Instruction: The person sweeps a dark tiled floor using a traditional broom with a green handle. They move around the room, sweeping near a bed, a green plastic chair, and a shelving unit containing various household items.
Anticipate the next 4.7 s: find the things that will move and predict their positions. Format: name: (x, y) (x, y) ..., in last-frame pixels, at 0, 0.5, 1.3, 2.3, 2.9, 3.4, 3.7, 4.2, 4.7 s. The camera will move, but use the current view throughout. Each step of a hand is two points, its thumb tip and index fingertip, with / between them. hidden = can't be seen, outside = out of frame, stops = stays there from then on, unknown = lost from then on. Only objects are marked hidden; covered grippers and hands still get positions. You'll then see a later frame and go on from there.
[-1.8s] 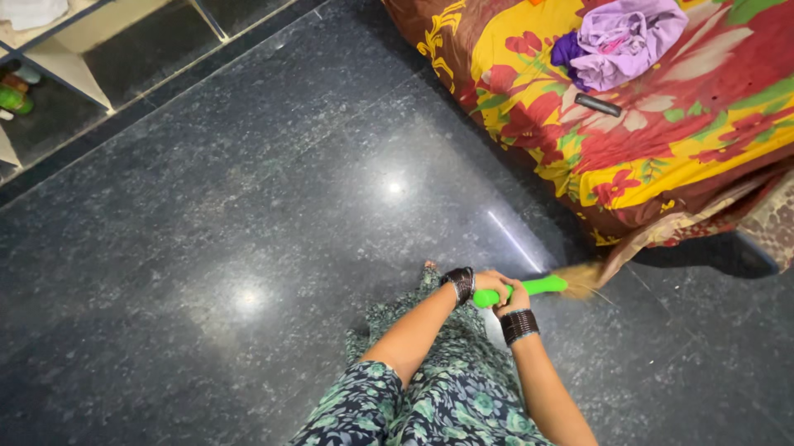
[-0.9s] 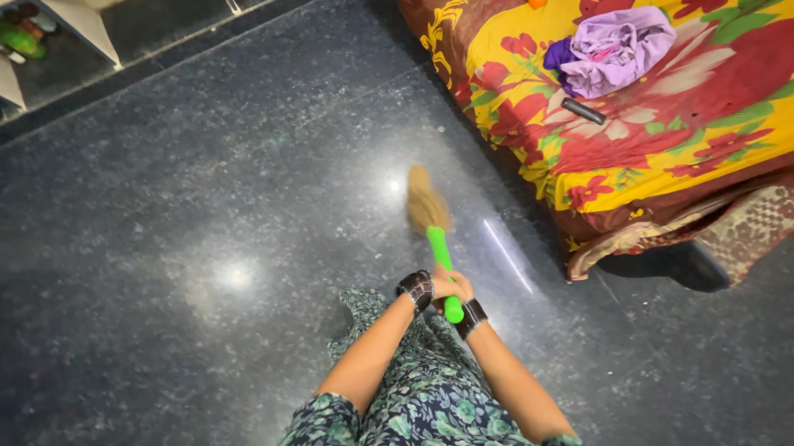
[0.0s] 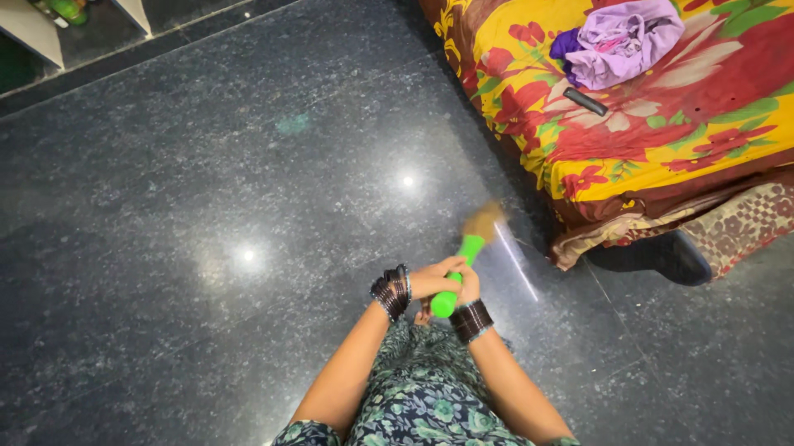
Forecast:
grass broom with green handle: (470, 249) (458, 259) (400, 270) (566, 373) (432, 329) (520, 368) (585, 389) (434, 383) (423, 384)
left hand: (457, 287)/(462, 265) (474, 298)/(470, 277) (404, 320)/(410, 321) (473, 353)/(477, 367) (491, 360)/(497, 360) (538, 383)/(547, 387) (481, 363)/(497, 371) (430, 371)/(438, 373) (481, 436)/(482, 435)
right hand: (456, 267)/(438, 270) (462, 275)/(451, 275) (406, 285)/(398, 295) (506, 329)/(505, 327) (478, 347)/(471, 341) (540, 367)/(539, 358) (523, 367)/(527, 371) (433, 368)/(437, 371) (454, 379)/(455, 381)

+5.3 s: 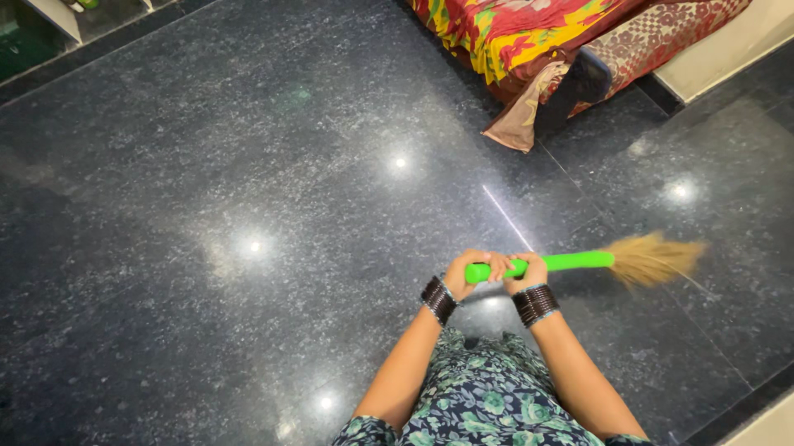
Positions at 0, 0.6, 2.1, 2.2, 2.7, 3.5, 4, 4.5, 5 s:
grass broom with green handle: (583, 260) (476, 274) (538, 280) (539, 280) (631, 265) (395, 259) (384, 252) (434, 189) (306, 236)
left hand: (488, 251)/(489, 278) (584, 285)/(577, 286) (612, 276)/(614, 274) (614, 275)/(617, 273) (570, 247)/(585, 262) (416, 249)/(405, 245) (419, 240)/(421, 249) (431, 213)/(438, 214) (339, 222)/(348, 223)
right hand: (518, 252)/(518, 251) (529, 266)/(524, 269) (585, 265)/(576, 269) (585, 264)/(578, 266) (578, 249)/(580, 251) (428, 271)/(424, 279) (417, 251)/(415, 251) (418, 228)/(415, 231) (355, 218)/(354, 226)

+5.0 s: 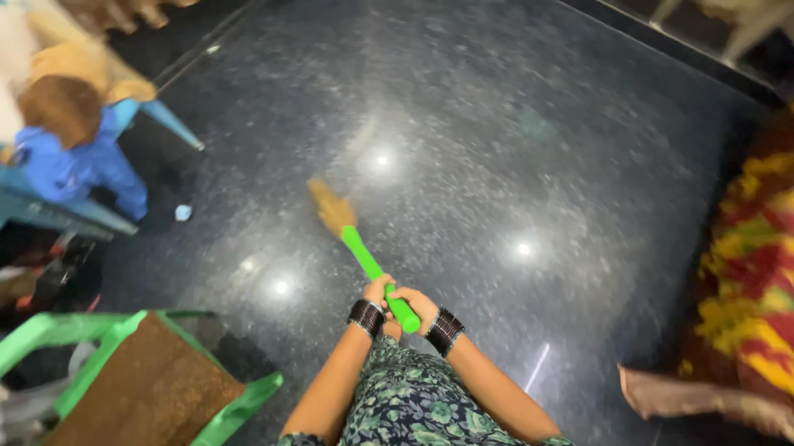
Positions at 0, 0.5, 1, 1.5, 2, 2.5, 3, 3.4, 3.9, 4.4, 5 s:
grass broom with green handle: (361, 251) (321, 279) (367, 210) (205, 245) (205, 209) (236, 147) (172, 140) (244, 81) (146, 55) (179, 60) (262, 31)
left hand: (389, 276)/(392, 284) (374, 265)/(375, 273) (382, 242)/(382, 246) (257, 246)/(257, 251) (269, 224)/(261, 228) (251, 184)/(252, 185) (228, 160)/(223, 164) (251, 120)/(251, 122) (193, 94)/(191, 97) (208, 99)/(205, 100) (229, 64)/(237, 55)
right hand: (395, 294)/(388, 294) (385, 267)/(378, 274) (363, 263)/(364, 260) (257, 270)/(257, 271) (261, 237)/(257, 240) (223, 204)/(223, 201) (219, 163)/(215, 167) (218, 125)/(222, 124) (166, 87)/(166, 94) (212, 79)/(211, 83) (230, 49)/(233, 52)

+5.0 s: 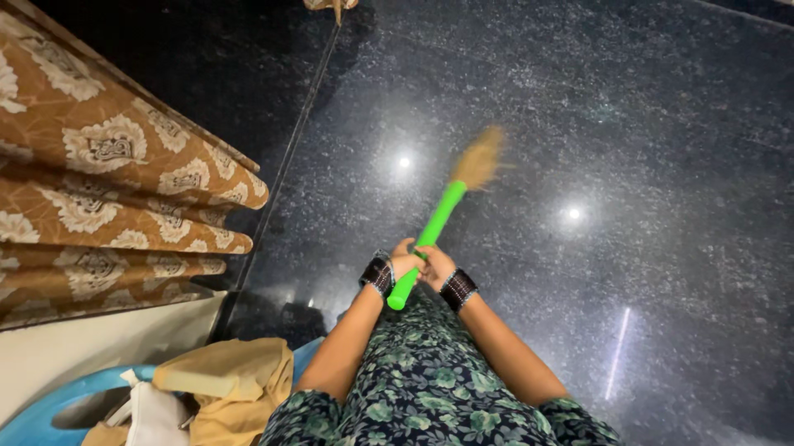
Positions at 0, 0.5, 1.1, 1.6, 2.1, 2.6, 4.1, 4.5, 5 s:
grass broom with green handle: (444, 211) (331, 179) (460, 191) (370, 111) (457, 128) (527, 181) (515, 130) (479, 23) (424, 4)
left hand: (420, 266)/(410, 239) (369, 209)/(355, 206) (399, 208)/(413, 200) (397, 158)/(394, 152) (455, 187)/(450, 189) (477, 184)/(486, 174) (463, 120)/(475, 127) (464, 67)/(461, 69) (464, 41)/(458, 45)
right hand: (417, 247)/(415, 244) (428, 224)/(420, 223) (407, 189)/(400, 189) (381, 143)/(379, 150) (439, 165)/(434, 156) (483, 168)/(475, 170) (478, 107)/(468, 105) (465, 65)/(458, 67) (497, 76)/(488, 74)

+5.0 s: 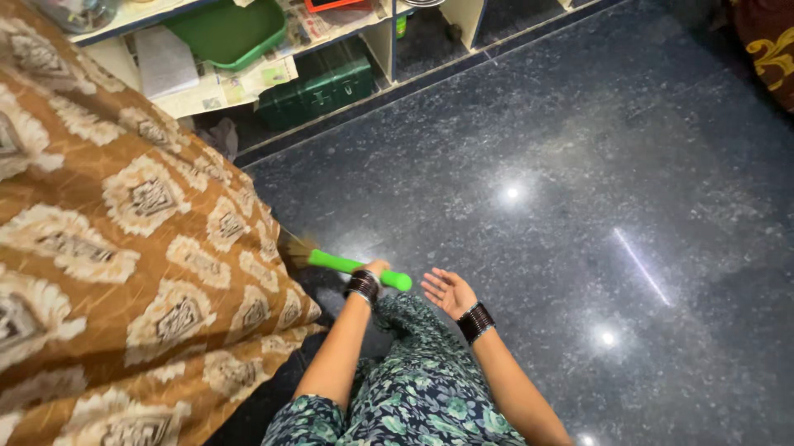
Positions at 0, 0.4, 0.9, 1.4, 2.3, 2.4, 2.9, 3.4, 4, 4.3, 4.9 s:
grass broom with green handle: (335, 263) (469, 243) (484, 226) (326, 171) (472, 178) (474, 178) (373, 134) (409, 166) (564, 187) (515, 153) (398, 161)
left hand: (390, 260)/(388, 266) (477, 293)/(473, 278) (467, 266)/(467, 257) (385, 193)/(381, 192) (437, 200)/(447, 183) (432, 196)/(443, 181) (385, 169)/(381, 150) (444, 212)/(439, 198) (513, 204)/(515, 184) (504, 195)/(494, 182) (448, 186)/(445, 188)
right hand: (444, 271)/(431, 268) (490, 269)/(485, 270) (459, 238)/(452, 246) (375, 180)/(355, 189) (442, 187)/(452, 185) (434, 187)/(447, 185) (392, 168)/(385, 155) (447, 188)/(437, 184) (513, 184)/(511, 187) (497, 170)/(487, 174) (489, 179)/(476, 178)

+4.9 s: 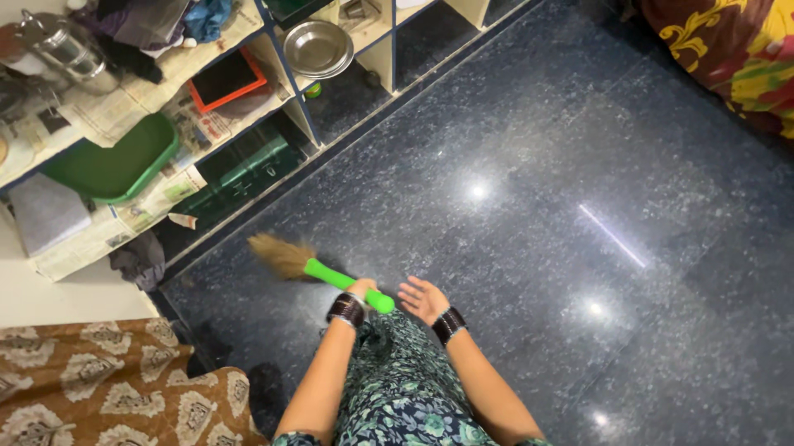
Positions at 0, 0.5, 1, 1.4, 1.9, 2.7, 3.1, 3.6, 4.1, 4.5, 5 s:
grass broom with green handle: (321, 271) (469, 280) (381, 260) (267, 299) (396, 297) (448, 283) (319, 290) (367, 324) (514, 311) (418, 295) (291, 357)
left hand: (379, 286)/(376, 288) (458, 332)/(460, 324) (385, 314)/(383, 315) (320, 304)/(317, 307) (448, 340)/(444, 343) (448, 326)/(448, 319) (370, 307)/(365, 307) (427, 341)/(424, 344) (491, 352)/(491, 346) (421, 341)/(419, 328) (349, 354)/(340, 358)
right hand: (416, 277)/(406, 273) (458, 289)/(451, 294) (401, 291)/(396, 291) (402, 306)/(392, 303) (467, 306)/(455, 301) (454, 300)/(444, 302) (436, 298)/(428, 296) (464, 309)/(453, 307) (497, 304)/(480, 316) (437, 311)/(430, 312) (424, 336)/(414, 334)

